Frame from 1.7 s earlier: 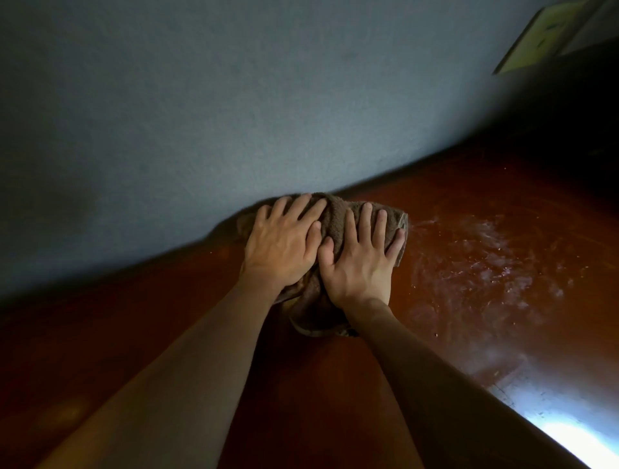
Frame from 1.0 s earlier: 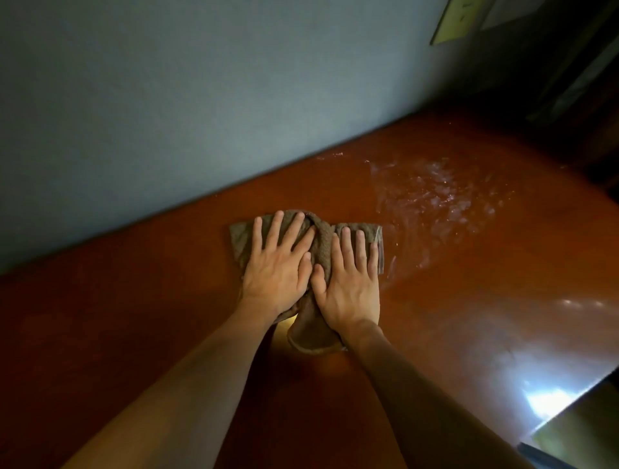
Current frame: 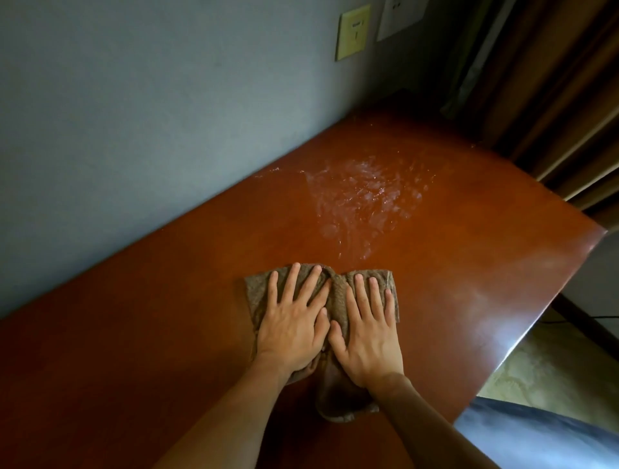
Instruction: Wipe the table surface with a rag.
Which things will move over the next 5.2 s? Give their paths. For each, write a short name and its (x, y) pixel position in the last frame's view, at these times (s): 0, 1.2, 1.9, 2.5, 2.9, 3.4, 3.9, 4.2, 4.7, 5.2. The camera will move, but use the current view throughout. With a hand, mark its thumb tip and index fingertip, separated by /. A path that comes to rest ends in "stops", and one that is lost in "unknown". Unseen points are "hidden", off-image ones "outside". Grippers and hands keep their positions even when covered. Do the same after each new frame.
brown rag: (327, 329) (345, 221) (349, 185) (356, 152) (359, 143) (373, 131) (400, 129) (416, 135) (455, 162) (454, 168)
left hand: (326, 310)/(325, 283) (346, 201)/(345, 185) (353, 165)/(352, 154) (358, 133)/(356, 123) (359, 123)/(357, 115) (376, 110)/(371, 106) (402, 113)/(399, 98) (421, 121)/(416, 106) (463, 142)/(459, 129) (464, 146)/(455, 137)
right hand: (334, 320)/(351, 288) (351, 211)/(368, 192) (357, 174)/(371, 159) (362, 139)/(375, 127) (366, 124)/(378, 115) (380, 116)/(390, 107) (411, 111)/(417, 103) (431, 117)/(434, 110) (472, 149)/(479, 140) (468, 157)/(476, 144)

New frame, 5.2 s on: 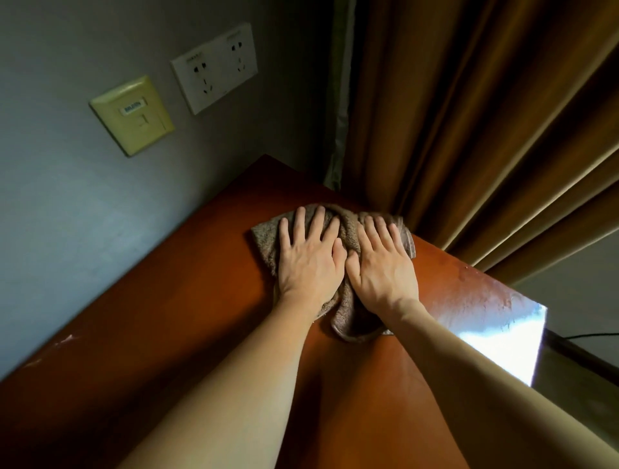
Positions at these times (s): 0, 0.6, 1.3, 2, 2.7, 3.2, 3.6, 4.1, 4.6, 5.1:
brown rag: (339, 265) (302, 330) (163, 408) (67, 383) outside outside outside outside outside hidden
left hand: (340, 239)/(333, 217) (300, 303)/(294, 272) (146, 382)/(155, 339) (31, 364)/(53, 326) outside outside outside outside unknown
right hand: (350, 250)/(362, 222) (312, 316)/(329, 278) (161, 393)/(196, 334) (49, 369)/(89, 314) outside outside outside outside unknown

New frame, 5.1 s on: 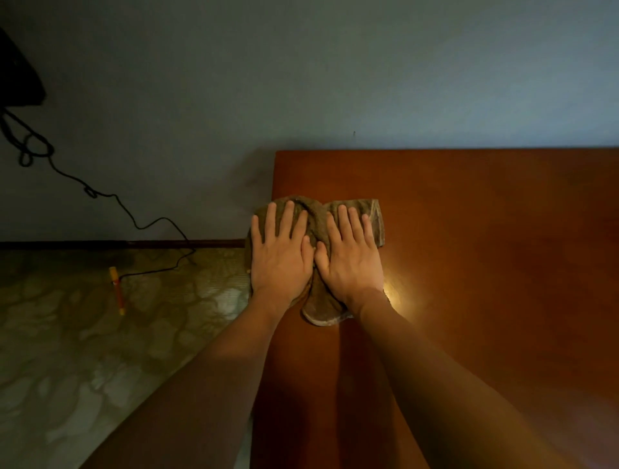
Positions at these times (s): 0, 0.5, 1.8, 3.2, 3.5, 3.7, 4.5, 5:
brown rag: (314, 253) (324, 321) outside (489, 466) (531, 444) (553, 430) outside outside
left hand: (305, 238)/(299, 214) (316, 305)/(308, 275) (323, 462)/(322, 406) (499, 447)/(504, 404) (550, 424)/(556, 386) (576, 412)/(582, 375) outside outside
right hand: (320, 242)/(332, 215) (329, 311)/(344, 273) outside/(364, 430) (520, 468)/(567, 455) (564, 443)/(611, 436) (590, 429)/outside outside outside

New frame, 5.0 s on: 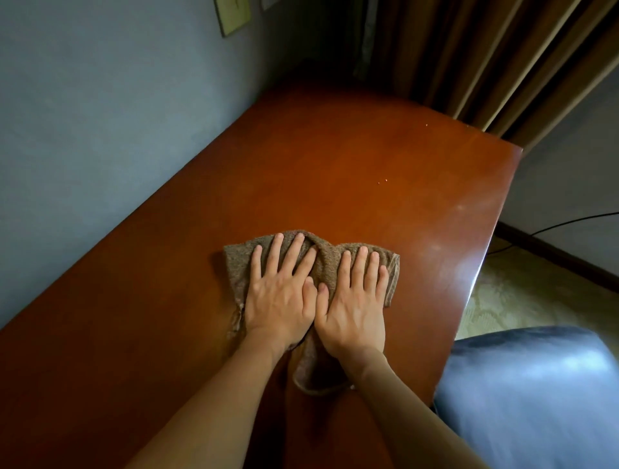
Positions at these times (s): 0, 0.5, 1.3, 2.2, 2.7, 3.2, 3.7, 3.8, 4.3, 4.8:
brown rag: (313, 302) (324, 247) (382, 166) (414, 124) (444, 134) (480, 154) (513, 193) (521, 210) outside (583, 381)
left hand: (312, 278)/(311, 247) (323, 223)/(323, 201) (385, 145)/(381, 132) (421, 101)/(414, 100) (458, 106)/(450, 111) (521, 137)/(506, 136) (572, 198)/(557, 194) (575, 201)/(566, 202) outside (566, 297)/(533, 316)
right hand: (322, 282)/(350, 252) (334, 228)/(359, 205) (395, 150)/(410, 135) (437, 98)/(437, 116) (472, 110)/(470, 130) (524, 142)/(523, 154) (578, 202)/(553, 213) (598, 212)/(569, 220) outside outside/(588, 271)

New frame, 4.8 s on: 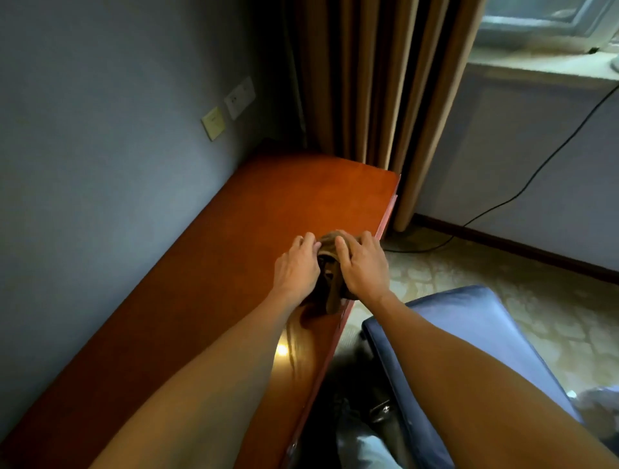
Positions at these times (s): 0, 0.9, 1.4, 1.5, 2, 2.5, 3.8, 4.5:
brown rag: (331, 268) (192, 434) (201, 413) (204, 408) (208, 393) (205, 352) (119, 346) (106, 392)
left hand: (317, 241)/(314, 250) (167, 394)/(149, 422) (186, 413)/(179, 396) (205, 436)/(195, 406) (224, 435)/(195, 397) (212, 369)/(196, 345) (120, 361)/(109, 344) (115, 408)/(98, 388)
right hand: (341, 238)/(337, 233) (185, 372)/(197, 375) (216, 389)/(213, 365) (215, 416)/(209, 380) (222, 445)/(212, 388) (212, 371)/(209, 336) (124, 362)/(118, 337) (120, 411)/(106, 380)

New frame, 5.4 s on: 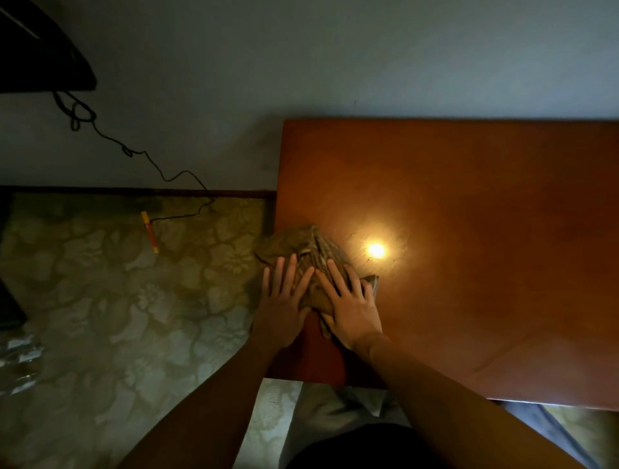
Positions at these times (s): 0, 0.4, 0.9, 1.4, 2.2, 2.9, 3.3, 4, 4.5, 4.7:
brown rag: (314, 274) (370, 236) (486, 175) outside outside outside outside (541, 345) (524, 442) outside
left hand: (309, 306)/(306, 269) (368, 259)/(371, 224) (484, 193)/(482, 167) outside outside outside outside (518, 351)/(548, 346) (532, 418)/(566, 415) outside
right hand: (320, 312)/(324, 272) (373, 268)/(385, 230) (486, 199)/(500, 168) outside outside outside outside (527, 377)/(551, 369) (559, 462)/(581, 447) outside

